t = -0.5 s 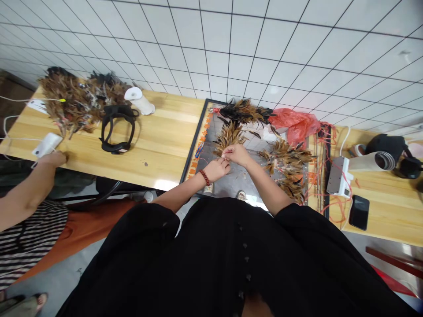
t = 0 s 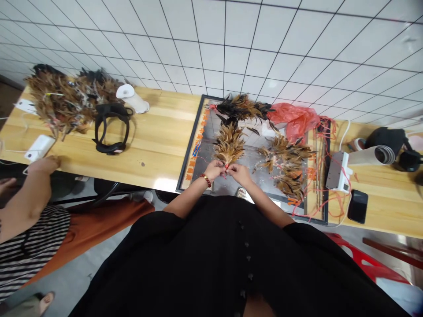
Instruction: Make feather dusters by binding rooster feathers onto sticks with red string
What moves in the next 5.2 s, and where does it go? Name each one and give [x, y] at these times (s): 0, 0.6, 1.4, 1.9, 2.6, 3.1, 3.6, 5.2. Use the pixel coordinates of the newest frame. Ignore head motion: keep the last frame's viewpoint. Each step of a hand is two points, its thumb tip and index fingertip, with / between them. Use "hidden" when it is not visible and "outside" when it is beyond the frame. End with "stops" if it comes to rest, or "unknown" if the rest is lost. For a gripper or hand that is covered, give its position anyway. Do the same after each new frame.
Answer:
brown and black feather duster: [229, 144] [230, 142] [231, 141] [233, 141] [233, 142] [235, 143] hidden [244, 120]
left hand: [227, 170]/[222, 165] [229, 166]/[223, 163] [231, 165]/[225, 161] [230, 165]/[223, 160] [239, 164]/[236, 164] [237, 163]/[233, 169] unknown
right hand: [228, 171]/[227, 172] [229, 166]/[231, 169] [230, 169]/[232, 167] [233, 168]/[230, 168] [237, 167]/[236, 169] [237, 168]/[237, 171] [242, 169]/[242, 172] [242, 161]/[242, 159]

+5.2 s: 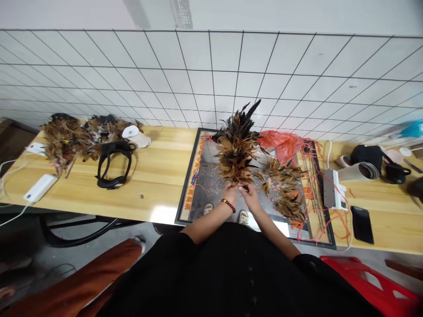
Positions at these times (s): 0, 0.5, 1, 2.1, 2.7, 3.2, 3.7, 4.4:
brown and black feather duster: [237, 150] [246, 160] [235, 173] [245, 172] [247, 176] [259, 166] [246, 136] [231, 131]
left hand: [242, 183]/[237, 185] [234, 180]/[232, 179] [227, 162]/[224, 163] [242, 159]/[236, 158] unknown
right hand: [239, 188]/[239, 185] [253, 200]/[251, 198] [246, 201]/[247, 204] [255, 202]/[254, 202] [250, 207]/[254, 210] [253, 198]/[255, 202] [246, 200]/[249, 194] [254, 208]/[254, 207]

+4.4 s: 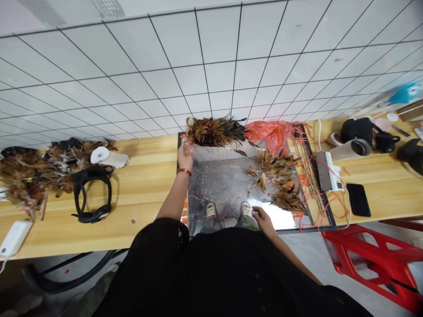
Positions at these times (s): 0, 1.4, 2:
blue thread snips: hidden [189, 194] [188, 210]
bunch of loose brown feathers: [276, 179] [277, 175] [272, 166]
left hand: [191, 150]/[186, 143] [192, 197]/[190, 197] [194, 214]/[192, 213]
right hand: [252, 211]/[252, 208] [272, 193]/[288, 180] [261, 148]/[258, 142]

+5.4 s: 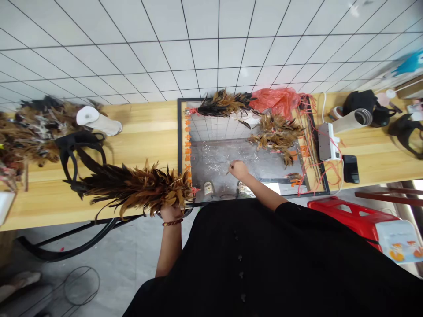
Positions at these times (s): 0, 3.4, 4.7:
brown and black feather duster: hidden [274, 165] [211, 179]
right hand: [232, 166]/[233, 167] [289, 187]/[286, 191] [252, 181]/[243, 174]

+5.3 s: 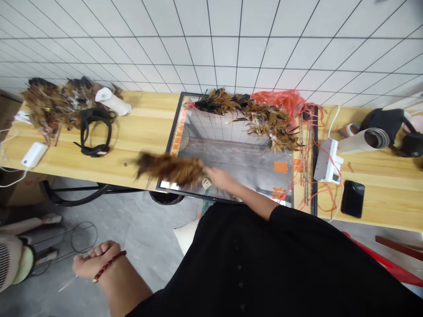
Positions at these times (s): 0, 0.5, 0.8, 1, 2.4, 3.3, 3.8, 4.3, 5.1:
brown and black feather duster: [171, 169] [204, 155] [213, 126] [204, 120] [196, 131] [255, 164] [240, 179] [234, 184] [234, 184]
blue thread snips: hidden [63, 278] [70, 274] [71, 275] hidden [123, 237] [162, 206] [196, 180] [195, 133]
bunch of loose brown feathers: [273, 125] [273, 125] [273, 125] [273, 125] [273, 125] [273, 125] [273, 125] [271, 123] [262, 122]
right hand: [212, 177]/[206, 171] [237, 174]/[233, 167] [233, 141]/[234, 139] [219, 138]/[220, 136] [209, 153]/[208, 152] [276, 196]/[271, 185] [271, 201]/[266, 190] [272, 133]/[275, 124] [241, 123]/[244, 127]

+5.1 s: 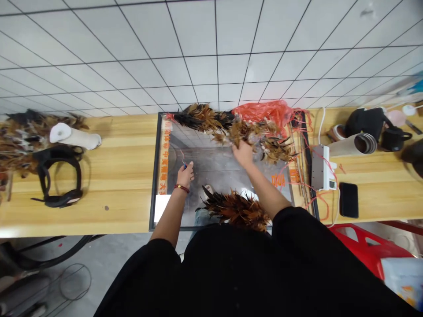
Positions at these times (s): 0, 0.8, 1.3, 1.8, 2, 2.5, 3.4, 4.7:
brown and black feather duster: [236, 209] [236, 209] [236, 209] [236, 209] [236, 209] [235, 209] [249, 181] [265, 178]
blue thread snips: [184, 165] hidden hidden hidden hidden [169, 151] [198, 176] [157, 268]
bunch of loose brown feathers: [254, 138] [224, 157] [199, 163] [208, 162] [200, 162] [198, 154] stops
left hand: [196, 161]/[190, 168] [224, 160]/[221, 162] [196, 162]/[192, 161] [207, 157]/[203, 156] [199, 157]/[195, 156] [184, 147]/[175, 145] [206, 172]/[206, 170] [167, 256]/[169, 252]
right hand: [233, 144]/[237, 146] [231, 163]/[232, 160] [246, 133]/[252, 127] [217, 156]/[219, 152] [244, 137]/[250, 130] [250, 205]/[250, 188] [278, 199]/[272, 185] [284, 215]/[280, 202]

